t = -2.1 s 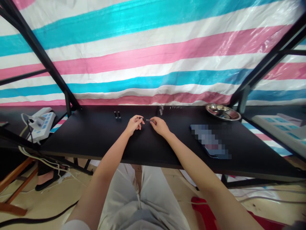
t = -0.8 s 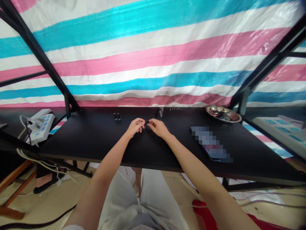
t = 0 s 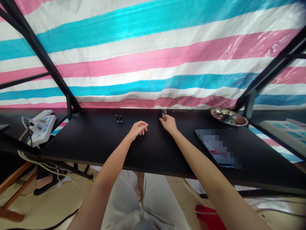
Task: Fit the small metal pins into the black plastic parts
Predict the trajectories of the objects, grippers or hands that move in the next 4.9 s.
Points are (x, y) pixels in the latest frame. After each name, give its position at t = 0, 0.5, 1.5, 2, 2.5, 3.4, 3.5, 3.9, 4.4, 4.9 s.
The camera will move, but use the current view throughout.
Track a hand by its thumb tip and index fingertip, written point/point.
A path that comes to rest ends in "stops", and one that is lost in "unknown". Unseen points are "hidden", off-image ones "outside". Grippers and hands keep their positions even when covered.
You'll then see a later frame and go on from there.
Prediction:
small black plastic part: (120, 118) (120, 118) (120, 118) (120, 118) (120, 118) hidden hidden hidden (136, 119) (144, 121)
small silvery pin: (121, 121) (121, 121) (121, 121) (121, 121) (121, 121) hidden hidden hidden (141, 119) (148, 123)
left hand: (148, 125)/(148, 126) (148, 125)/(148, 126) (148, 125)/(148, 126) (148, 126)/(148, 126) (144, 123)/(145, 124) (126, 120)/(120, 113) (125, 120)/(119, 113) (126, 121)/(120, 114) (137, 119)/(136, 118) (148, 122)/(146, 121)
right hand: (161, 119)/(161, 119) (160, 119)/(160, 120) (164, 122)/(162, 121) (164, 120)/(164, 120) (164, 121)/(164, 121) (163, 120)/(164, 123) (162, 120)/(162, 123) (159, 120)/(159, 123) (155, 121)/(154, 120) (152, 123)/(151, 126)

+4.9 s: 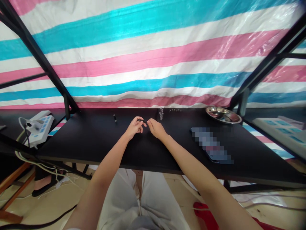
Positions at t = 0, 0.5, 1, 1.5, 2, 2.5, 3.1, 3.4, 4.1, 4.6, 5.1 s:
small black plastic part: (141, 120) (138, 121) (138, 122) (139, 122) (135, 120) (140, 122) (154, 119) (156, 120) (159, 118) stops
small silvery pin: (144, 121) (146, 121) (144, 121) (144, 123) (162, 119) (162, 119) (163, 120) (163, 121) hidden hidden hidden
small black plastic part: (114, 117) (114, 117) (114, 117) (114, 117) (114, 117) (114, 117) (114, 117) (114, 117) (114, 117) (114, 117) (130, 116)
small silvery pin: (116, 121) (116, 121) (116, 121) (116, 121) (116, 121) (116, 121) (116, 121) (116, 121) (116, 121) (124, 118) (133, 116)
left hand: (144, 121)/(143, 120) (140, 117)/(138, 122) (139, 118)/(138, 120) (142, 120)/(139, 122) (138, 118)/(135, 120) (145, 122)/(142, 123) (157, 120)/(156, 120) (157, 121)/(156, 121) (129, 114)/(120, 108) (119, 116)/(110, 116) (131, 113)/(133, 116)
right hand: (148, 122)/(147, 125) (149, 122)/(148, 124) (147, 124)/(145, 122) (146, 127)/(147, 127) (163, 122)/(162, 121) (161, 121)/(162, 121) (162, 124)/(164, 124) (162, 124)/(163, 125) (157, 124)/(160, 127) (152, 125)/(156, 129) (151, 125)/(154, 129)

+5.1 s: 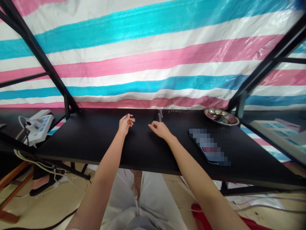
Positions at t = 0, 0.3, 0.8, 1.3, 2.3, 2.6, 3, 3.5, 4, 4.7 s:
small black plastic part: (129, 116) (140, 120) (141, 120) (144, 121) (154, 124) (156, 122) (157, 123) (152, 123) (151, 121) (155, 121)
small silvery pin: (132, 116) (145, 121) (146, 121) (157, 123) (161, 124) (161, 124) (161, 124) stops
left hand: (130, 114)/(132, 116) (143, 122)/(144, 120) (141, 119)/(141, 119) (147, 122)/(146, 122) (156, 126)/(153, 122) (153, 124)/(155, 117) (154, 125)/(157, 122) (153, 122)/(153, 121) (153, 120)/(152, 119) (155, 122)/(158, 119)
right hand: (150, 125)/(153, 129) (148, 123)/(146, 124) (149, 122)/(146, 122) (158, 127)/(157, 127) (161, 127)/(163, 125) (161, 127)/(163, 125) (160, 126)/(161, 125) (159, 125)/(160, 125) stops

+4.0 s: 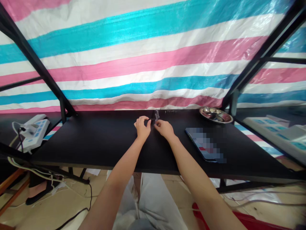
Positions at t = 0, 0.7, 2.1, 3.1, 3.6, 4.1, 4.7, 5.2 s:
small black plastic part: (147, 122) (151, 123) (130, 116) (108, 119) stops
small silvery pin: (155, 124) (155, 123) hidden hidden (110, 123) stops
left hand: (149, 121)/(149, 120) (152, 123)/(154, 120) (134, 117)/(133, 118) (111, 123)/(110, 123) (131, 125)/(134, 119) (151, 125)/(153, 118) (146, 123)/(146, 121) (144, 122)/(144, 121)
right hand: (155, 126)/(155, 126) (155, 126)/(155, 126) (151, 124)/(150, 122) (163, 121)/(163, 118) (158, 124)/(159, 123) stops

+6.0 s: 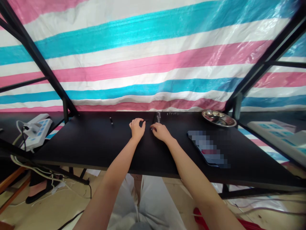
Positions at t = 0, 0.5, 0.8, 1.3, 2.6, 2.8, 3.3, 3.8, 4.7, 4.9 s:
small black plastic part: (142, 122) (142, 122) (142, 123) (141, 123) (144, 124) (143, 124) (144, 123) (144, 122) (139, 121) (127, 120)
small silvery pin: (152, 128) (153, 128) (152, 129) (152, 128) (152, 121) (153, 122) (152, 123) (148, 121) hidden hidden
left hand: (144, 122)/(143, 121) (144, 123)/(144, 122) (144, 123)/(143, 122) (143, 122)/(143, 122) (147, 123)/(148, 120) (148, 123)/(148, 122) (148, 122)/(147, 119) (150, 124)/(149, 125) (143, 123)/(142, 124) (129, 123)/(128, 123)
right hand: (154, 128)/(151, 127) (160, 128)/(156, 124) (156, 128)/(151, 124) (157, 129)/(156, 129) (156, 124)/(154, 123) (156, 124)/(154, 122) (153, 125)/(152, 124) (150, 126)/(149, 122) stops

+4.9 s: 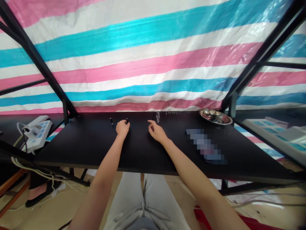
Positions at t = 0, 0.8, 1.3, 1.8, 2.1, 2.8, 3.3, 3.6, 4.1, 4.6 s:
small silvery pin: hidden hidden hidden hidden hidden (159, 121) (158, 120) (157, 120) (148, 124) (149, 125)
small black plastic part: (127, 120) (115, 120) stops
left hand: (129, 123)/(128, 123) (117, 124)/(115, 124) (117, 124)/(115, 124) (131, 124)/(130, 122) (151, 126)/(153, 116) (144, 123)/(144, 122) (141, 125)/(141, 124) (142, 126)/(142, 125) (142, 125)/(142, 124) (145, 126)/(144, 120)
right hand: (150, 128)/(147, 121) (150, 127)/(148, 123) (152, 126)/(151, 123) (161, 125)/(160, 123) (160, 125)/(159, 122) (158, 123)/(159, 122) (157, 123)/(159, 122) (158, 123)/(158, 123) (150, 127)/(150, 128) (150, 127)/(150, 128)

